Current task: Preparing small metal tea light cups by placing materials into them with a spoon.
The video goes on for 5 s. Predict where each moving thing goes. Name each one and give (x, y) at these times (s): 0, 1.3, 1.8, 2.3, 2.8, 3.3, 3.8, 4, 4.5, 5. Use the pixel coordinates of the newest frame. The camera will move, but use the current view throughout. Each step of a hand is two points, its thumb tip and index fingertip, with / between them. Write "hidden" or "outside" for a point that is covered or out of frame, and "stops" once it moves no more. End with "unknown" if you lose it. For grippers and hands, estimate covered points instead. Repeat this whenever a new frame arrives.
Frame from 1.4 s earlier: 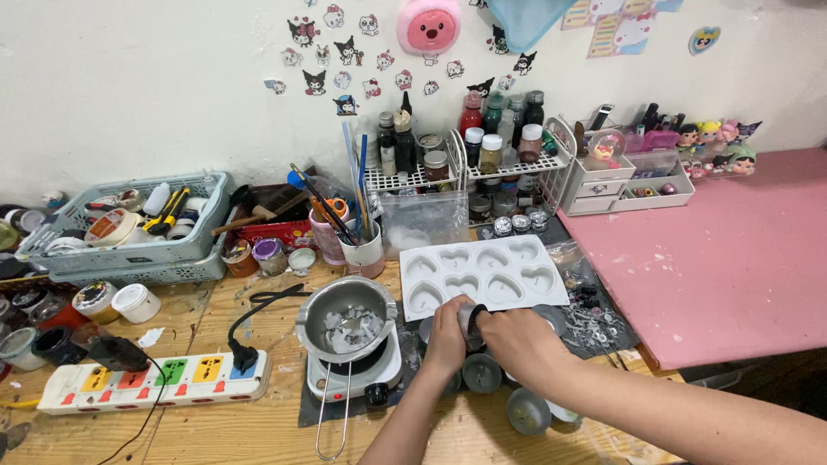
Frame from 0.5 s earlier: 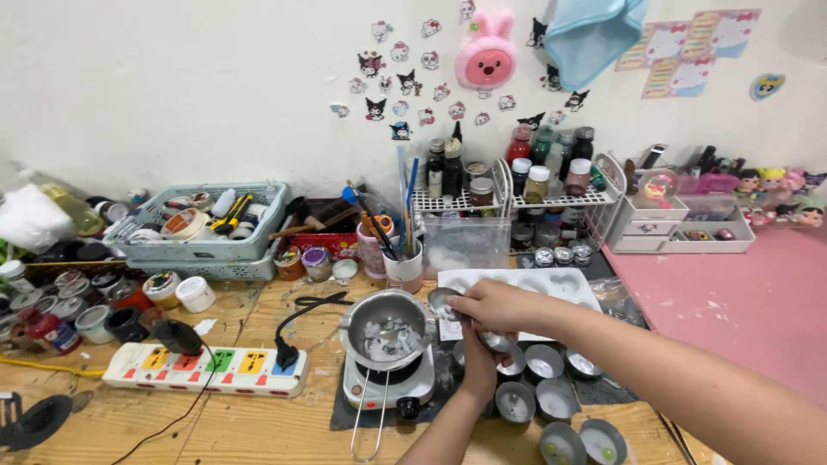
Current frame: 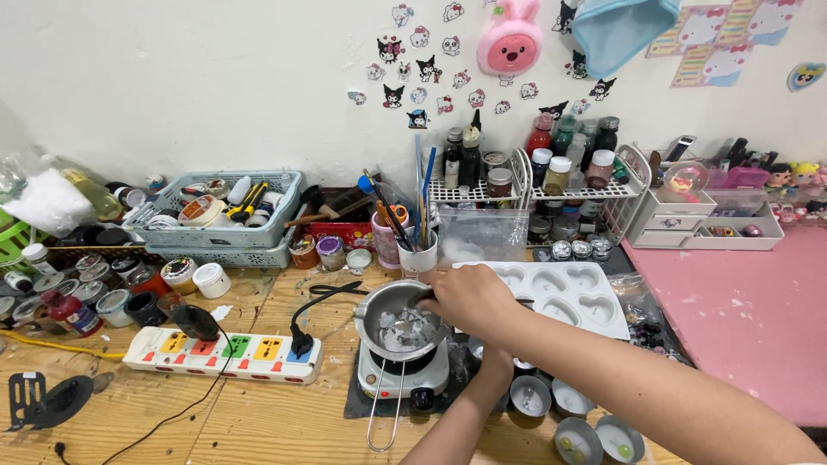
small metal tea light cup: (522, 360) (525, 341) (533, 343) (535, 347) (530, 339) (524, 331) (519, 326) (515, 323) (511, 318) (509, 326)
metal spoon: (426, 298) (431, 294) (430, 303) (428, 300) (427, 299) (469, 281) (534, 309) (525, 312) (519, 305) (523, 318)
left hand: (507, 315)/(520, 322) (498, 307)/(530, 327) (507, 308)/(531, 335) (515, 314)/(531, 328) (517, 314)/(537, 341) (503, 307)/(531, 324) (490, 311)/(516, 303) (490, 317)/(513, 301) (485, 313)/(505, 297) (482, 312)/(510, 312)
right hand: (421, 310)/(433, 280) (424, 312)/(426, 286) (432, 313)/(428, 302) (435, 321)/(430, 302) (430, 322)/(428, 295) (486, 285)/(477, 273) (572, 331)/(569, 322) (560, 331)/(558, 324) (553, 326)/(552, 316) (553, 328)/(551, 326)

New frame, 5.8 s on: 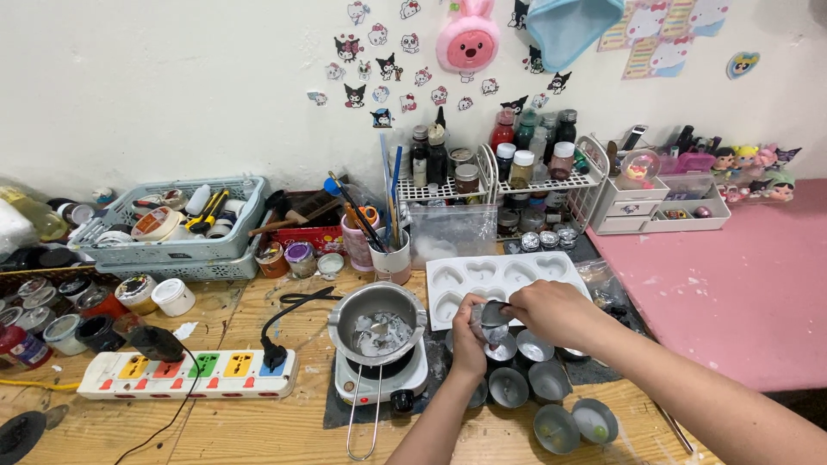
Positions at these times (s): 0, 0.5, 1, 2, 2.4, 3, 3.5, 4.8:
small metal tea light cup: (488, 323) (494, 317) (491, 328) (488, 328) (494, 337) (499, 336) (500, 335) (475, 316)
metal spoon: (501, 310) (502, 305) (504, 314) (497, 319) (502, 325) (506, 326) (512, 333) (443, 284)
left hand: (462, 307)/(484, 306) (469, 298)/(496, 300) (471, 306)/(490, 314) (467, 306)/(490, 314) (475, 308)/(499, 318) (477, 309)/(503, 321) (485, 311)/(499, 316) (452, 302)/(483, 315)
right hand: (507, 315)/(520, 315) (530, 317)/(530, 312) (509, 317)/(524, 321) (527, 332)/(527, 330) (531, 338)/(530, 338) (529, 348)/(532, 349) (504, 342)/(527, 363) (447, 307)/(469, 296)

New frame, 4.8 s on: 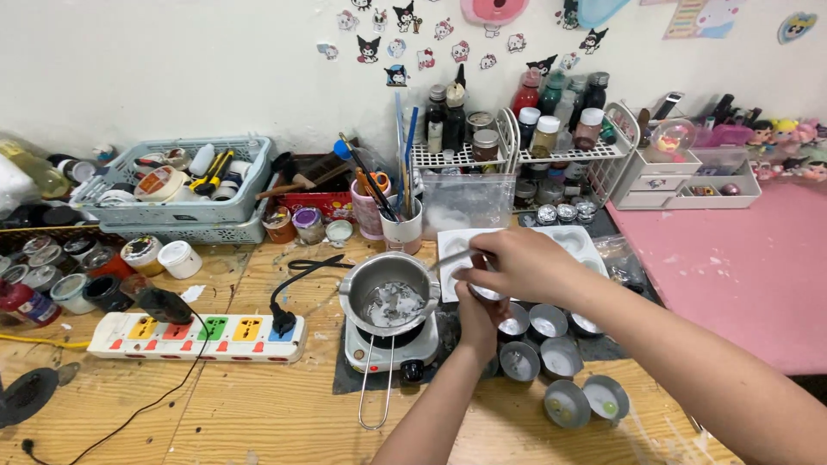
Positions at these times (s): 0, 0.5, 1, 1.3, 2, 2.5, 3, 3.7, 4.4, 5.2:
small metal tea light cup: (487, 289) (485, 282) (486, 283) (489, 284) (494, 288) (511, 297) (495, 302) (503, 309) (513, 322) (527, 319)
metal spoon: (460, 256) (520, 356) (537, 332) (530, 302) (497, 244) (528, 297) (503, 295) (510, 300) (521, 309) (535, 316)
left hand: (464, 275)/(496, 289) (462, 274)/(496, 289) (461, 272)/(496, 287) (461, 277)/(496, 279) (467, 271)/(505, 290) (482, 279)/(506, 277) (468, 291)/(488, 282) (483, 282)/(508, 288) (509, 295)/(535, 304) (513, 290)/(528, 303)
right hand: (464, 279)/(486, 269) (533, 361)/(512, 353) (536, 347)/(526, 340) (522, 321)/(510, 312) (516, 252)/(505, 241) (558, 305)/(559, 294) (532, 307)/(532, 300) (541, 315)/(538, 313) (558, 331)/(555, 329) (527, 322)/(546, 342)

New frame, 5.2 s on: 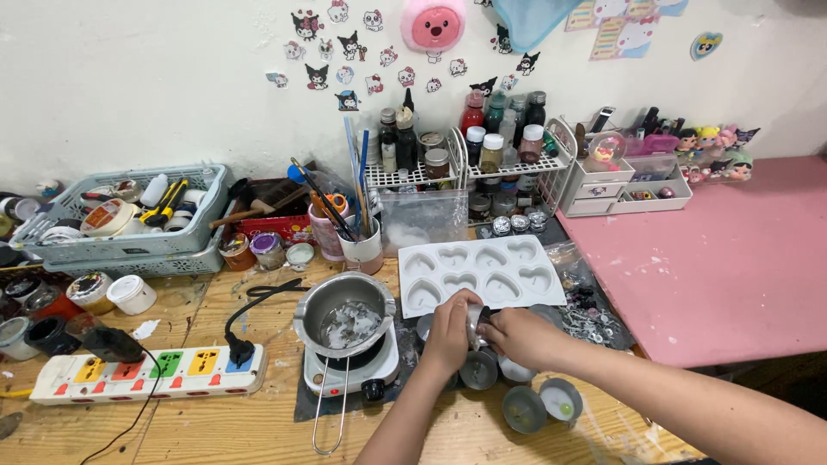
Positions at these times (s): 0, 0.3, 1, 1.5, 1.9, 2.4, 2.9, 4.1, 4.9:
small metal tea light cup: (477, 325) (471, 320) hidden hidden (458, 313) (459, 304) (452, 316) (471, 325) (478, 326)
metal spoon: (487, 322) (482, 321) (366, 281) (375, 281) (436, 268) (469, 293) (461, 314) (478, 319) (485, 325)
left hand: (461, 298)/(478, 309) (456, 299)/(474, 303) (450, 295)/(460, 311) (454, 294)/(465, 322) (434, 293)/(466, 290) (430, 293)/(458, 285) (430, 294)/(460, 297) (460, 297)/(477, 317) (463, 298)/(479, 314)
right hand: (480, 328)/(499, 346) (475, 323)/(499, 346) (358, 306)/(397, 284) (362, 304)/(407, 280) (447, 273)/(448, 261) (507, 306)/(498, 294) (491, 328)/(492, 321) (504, 336)/(506, 329) (481, 334)/(491, 355)

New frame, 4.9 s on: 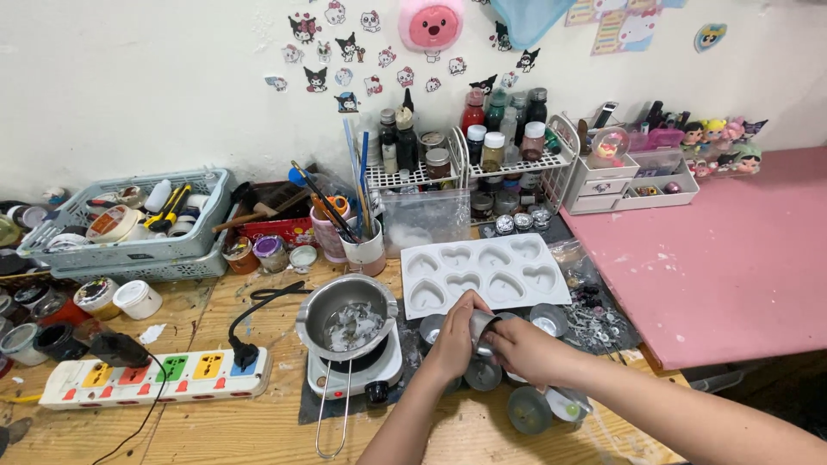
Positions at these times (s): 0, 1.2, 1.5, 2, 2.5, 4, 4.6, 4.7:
small metal tea light cup: (482, 331) (458, 310) (453, 306) (457, 304) (450, 306) (456, 313) (450, 306) (453, 306)
metal spoon: (490, 329) (361, 292) (390, 268) (468, 295) (460, 300) (408, 286) (430, 254) (456, 258)
left hand: (467, 302)/(483, 318) (444, 301)/(453, 288) (434, 295)/(447, 281) (429, 294)/(458, 281) (422, 298)/(446, 283) (433, 293)/(459, 303) (428, 285)/(463, 313) (430, 286)/(467, 312)
right hand: (486, 339)/(496, 359) (351, 314)/(360, 273) (399, 270)/(403, 266) (473, 309)/(478, 295) (494, 317)/(487, 303) (404, 288)/(424, 285) (428, 268)/(437, 246) (461, 266)/(466, 249)

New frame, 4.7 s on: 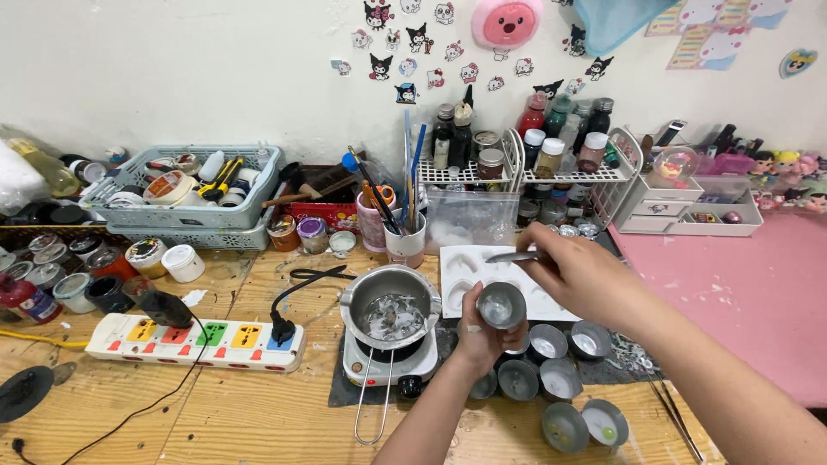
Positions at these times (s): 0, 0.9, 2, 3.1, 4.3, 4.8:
small metal tea light cup: (500, 306) hidden (513, 310) (520, 334) (508, 344) (504, 307)
metal spoon: (518, 257) (419, 291) (520, 285) (533, 328) (428, 281) (533, 286)
left hand: (478, 283)/(514, 314) (502, 302)/(512, 321) (488, 292)/(519, 325) (506, 304)/(526, 323) (484, 304)/(501, 316) (477, 299)/(504, 289)
right hand: (524, 266)/(529, 249) (433, 295)/(416, 279) (554, 290)/(538, 271) (552, 351)/(540, 345) (419, 299)/(451, 275) (546, 290)/(541, 273)

